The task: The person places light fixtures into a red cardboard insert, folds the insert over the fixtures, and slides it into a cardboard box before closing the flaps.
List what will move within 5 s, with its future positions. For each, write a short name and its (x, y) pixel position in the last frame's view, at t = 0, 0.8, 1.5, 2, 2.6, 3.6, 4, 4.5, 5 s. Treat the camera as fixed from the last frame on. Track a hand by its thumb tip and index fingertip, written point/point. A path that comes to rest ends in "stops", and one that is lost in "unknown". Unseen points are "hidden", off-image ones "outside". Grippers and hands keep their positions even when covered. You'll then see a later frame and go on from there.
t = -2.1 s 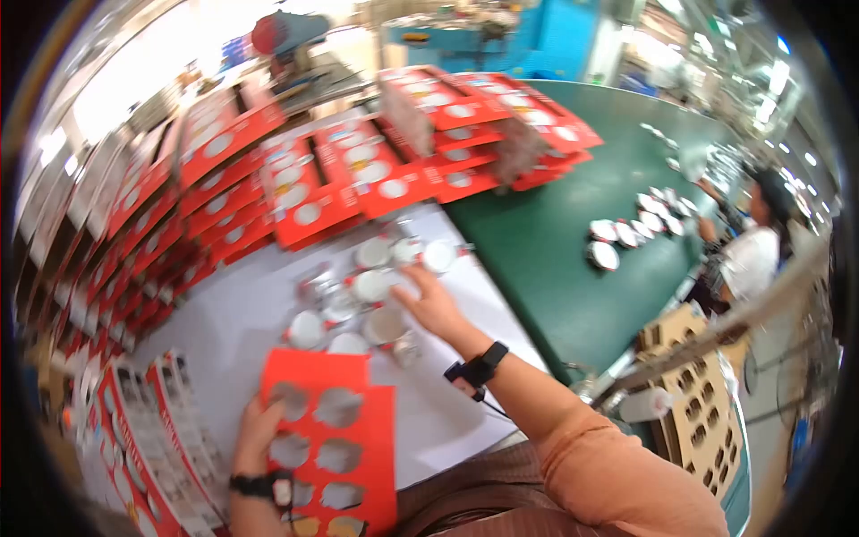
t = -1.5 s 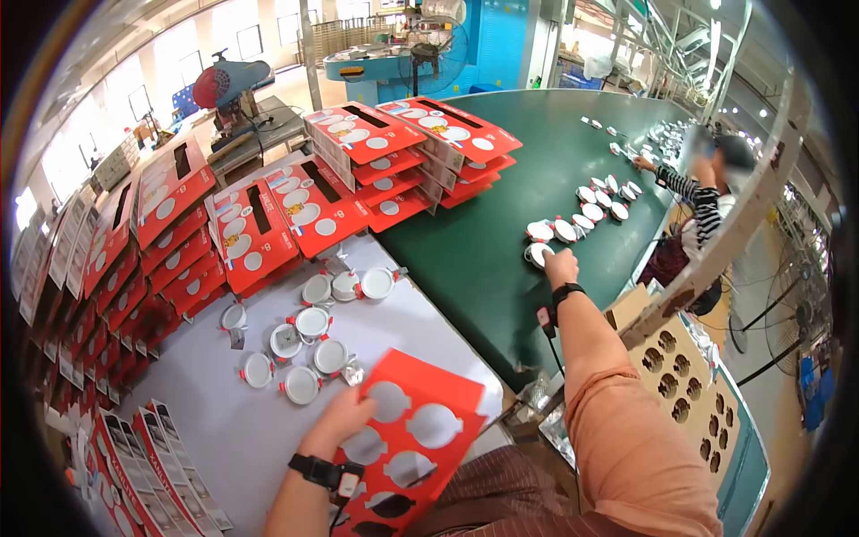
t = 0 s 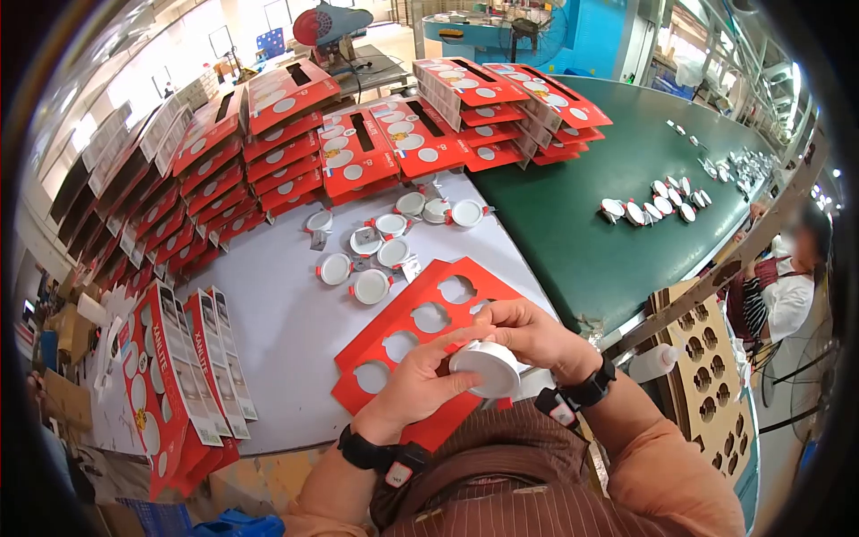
red cardboard insert with round holes: (423, 349) (434, 339) (419, 318) (395, 352) (404, 370) (401, 368) (334, 351) (385, 347) (383, 356)
round white light fixture with red clips: (485, 369) (502, 282) (487, 282) (475, 353) (481, 394) (461, 430) (375, 328) (440, 323) (440, 323)
round white light fixture with red clips: (466, 212) (466, 212) (466, 212) (466, 212) (466, 212) (466, 212) (466, 212) (463, 237) (459, 303)
left hand: (482, 378)/(487, 320) (442, 290)/(445, 299) (473, 315)/(463, 303) (448, 376)/(437, 367) (465, 398)/(454, 370) (440, 424)/(448, 405) (362, 346)/(358, 349) (406, 340)/(388, 317) (453, 319)/(450, 293)
right hand: (488, 333)/(477, 338) (515, 280)/(513, 274) (506, 281)/(504, 262) (497, 325)/(535, 237) (509, 404)/(497, 366) (457, 386)/(456, 378) (464, 247)/(467, 232) (473, 231)/(480, 228) (486, 311)/(488, 282)

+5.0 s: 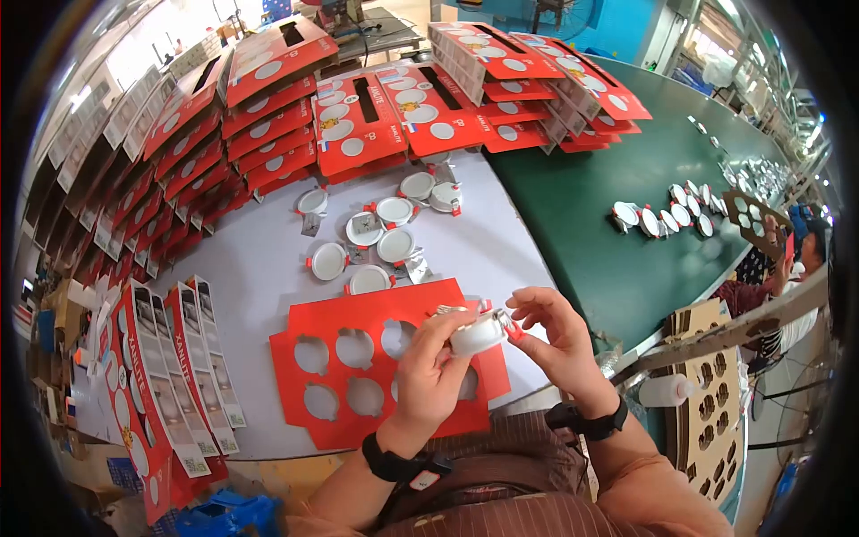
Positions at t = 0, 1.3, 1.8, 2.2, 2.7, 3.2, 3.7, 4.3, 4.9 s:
red cardboard insert with round holes: (385, 365) (385, 365) (385, 365) (385, 365) (385, 365) (384, 370) (400, 371) (399, 373) (401, 357)
round white light fixture with red clips: (448, 332) (448, 332) (448, 332) (448, 332) (448, 332) (451, 332) (466, 322) (471, 330) (480, 375)
round white light fixture with red clips: (478, 333) (525, 453) (511, 390) (499, 412) (482, 410) (484, 410) (505, 383) (492, 385) (491, 421)
left hand: (469, 346)/(468, 317) (510, 453)/(513, 418) (490, 401)/(467, 351) (487, 415)/(487, 372) (473, 398)/(466, 389) (428, 379)/(429, 377) (450, 394)/(434, 374) (480, 399)/(470, 391) (472, 430)/(466, 413)
right hand: (507, 339)/(514, 306) (530, 422)/(524, 415) (518, 387)/(513, 358) (509, 404)/(500, 375) (499, 404)/(495, 390) (505, 411)/(505, 388) (521, 383)/(525, 366) (505, 390)/(510, 371) (519, 428)/(523, 388)

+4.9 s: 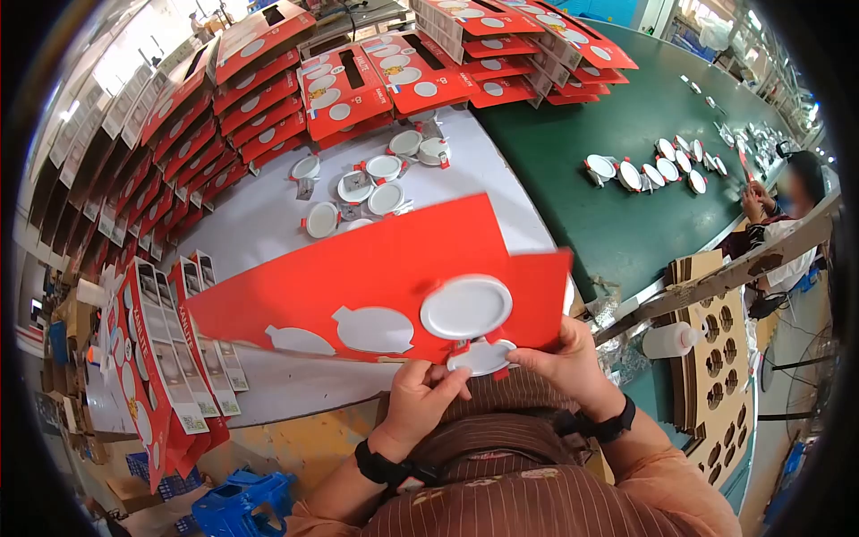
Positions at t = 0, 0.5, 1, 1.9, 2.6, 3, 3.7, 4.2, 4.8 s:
red cardboard insert with round holes: (389, 295) (401, 333) (413, 317) (386, 328) (370, 351) stops
round white light fixture with red clips: (466, 307) (464, 366) (486, 353) (437, 273) (399, 298) stops
round white light fixture with red clips: (482, 357) (475, 387) (467, 403) (465, 323) (450, 352) stops
round white light fixture with red clips: (432, 152) (432, 152) (432, 152) (432, 152) (427, 148) (439, 198) (420, 314) (430, 326) (427, 358)
left hand: (464, 369)/(456, 351) (453, 375)/(449, 368) (451, 395)/(452, 387) (452, 345)/(434, 339) (366, 316)/(342, 286) (382, 272)/(365, 245) (410, 318)/(385, 263) (432, 329)/(427, 297) (443, 374)/(431, 338)
right hand: (510, 363)/(511, 320) (571, 385)/(531, 344) (507, 396)/(473, 341) (491, 329)/(495, 302) (429, 168)/(424, 137) (451, 193)/(448, 187) (455, 318)/(458, 293) (447, 337)/(454, 305) (449, 371)/(441, 341)

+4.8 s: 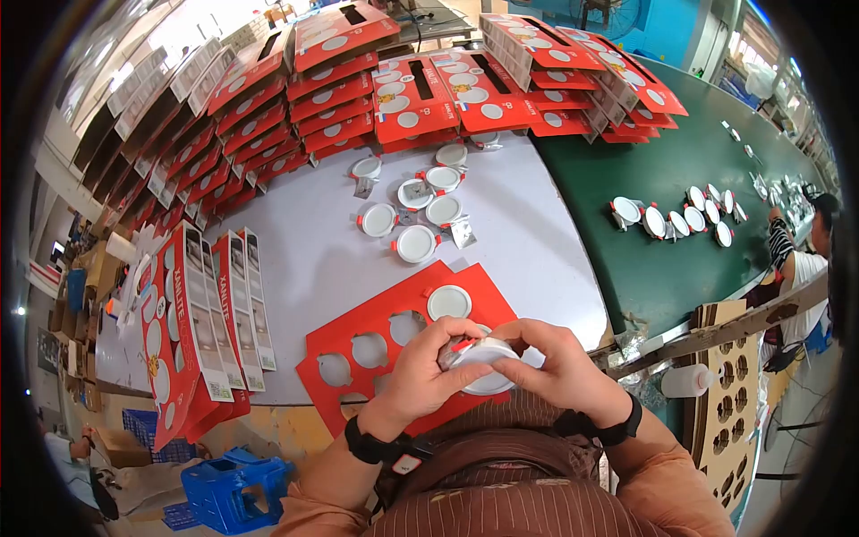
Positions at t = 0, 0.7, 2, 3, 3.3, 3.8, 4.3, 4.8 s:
round white light fixture with red clips: (450, 303) (450, 303) (446, 301) (457, 308) (461, 310) (456, 322) (456, 322) (470, 314)
round white light fixture with red clips: (490, 381) (490, 381) (475, 360) (494, 380) (487, 372) (479, 368) (468, 361) (493, 377)
round white light fixture with red clips: (481, 356) (476, 366) (461, 334) (436, 343) (457, 342) (458, 381) (455, 406) (464, 354)
left hand: (488, 374)/(484, 339) (457, 345)/(462, 340) (373, 326)/(373, 331) (416, 348)/(409, 356) (397, 346)/(383, 330) (429, 364)/(445, 346) (429, 378)/(440, 352) (398, 338)/(402, 340)
right hand: (495, 371)/(493, 343) (491, 368)/(487, 342) (468, 317)/(470, 314) (445, 329)/(452, 321) (469, 329)/(471, 317) (475, 369)/(476, 348) (471, 403)/(473, 376) (473, 340)/(480, 332)

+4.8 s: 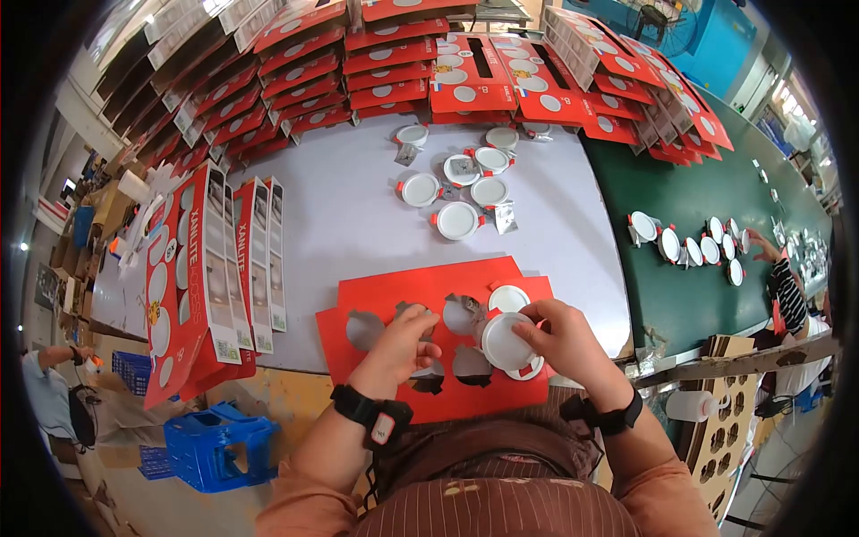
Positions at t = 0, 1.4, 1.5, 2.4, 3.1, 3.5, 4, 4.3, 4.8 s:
red cardboard insert with round holes: (438, 340) (441, 347) (434, 348) (460, 330) (483, 322) (474, 328) (474, 336) (475, 331) (468, 318)
round white light fixture with red clips: (509, 299) hidden hidden hidden (557, 365) hidden hidden hidden hidden
round white light fixture with red clips: (525, 367) (532, 376) (529, 375) (539, 376) (543, 386) (543, 389) (544, 384) (543, 382) hidden
round white light fixture with red clips: (507, 340) (498, 364) (493, 363) (500, 360) (499, 361) (508, 365) (506, 366) (508, 362) (499, 344)
left hand: (433, 313)/(434, 316) (475, 380)/(464, 388) (472, 378)/(462, 375) (477, 368)/(473, 351) (477, 361)/(474, 353) (489, 370)/(478, 366) (499, 365)/(480, 357) (501, 362)/(481, 357) (497, 350)/(464, 333)
right hand: (516, 327)/(522, 319) (526, 356)/(503, 270) (525, 355)/(505, 277) (533, 351)/(536, 304) (545, 344)/(551, 311) (539, 340)/(558, 319) (549, 356)/(543, 335) (547, 356)/(542, 333) (564, 356)/(562, 339)

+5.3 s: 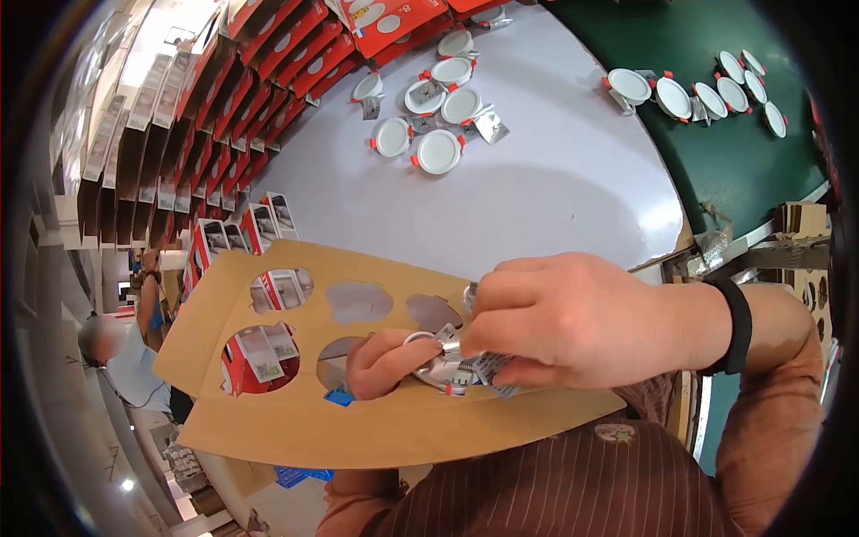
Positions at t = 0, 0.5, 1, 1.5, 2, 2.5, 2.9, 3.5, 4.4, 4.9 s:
red cardboard insert with round holes: (383, 352) (393, 342) (395, 339) (395, 332) (407, 307) (472, 236) (473, 240) (464, 234) (429, 258) (445, 249)
round white light fixture with red clips: hidden hidden hidden hidden hidden (554, 235) (545, 223) (533, 203) (533, 203) (539, 196)
round white light fixture with red clips: hidden hidden hidden hidden hidden (538, 296) (531, 286) (534, 259) (534, 259) hidden
round white light fixture with red clips: (450, 362) (462, 356) (459, 353) (454, 351) (472, 334) (496, 219) (489, 215) (476, 206) (476, 206) (482, 201)
round white light fixture with red clips: (674, 98) (674, 98) (674, 98) (674, 98) (674, 98) (674, 98) (674, 98) (662, 99) (543, 378) (532, 315)
left hand: (450, 374)/(434, 344) (464, 369)/(449, 338) (461, 363)/(447, 332) (458, 363)/(443, 334) (469, 343)/(453, 309) (496, 222)/(478, 221) (492, 230)/(467, 219) (459, 235)/(435, 210) (544, 332)/(553, 276) (445, 263)/(443, 266)
right hand: (507, 363)/(484, 344) (518, 364)/(500, 339) (515, 355)/(495, 341) (516, 352)/(516, 336) (516, 313)/(517, 292) (591, 199)/(590, 176) (575, 201)/(573, 173) (651, 111)/(670, 93) (574, 327)/(575, 278) (566, 273)/(565, 265)

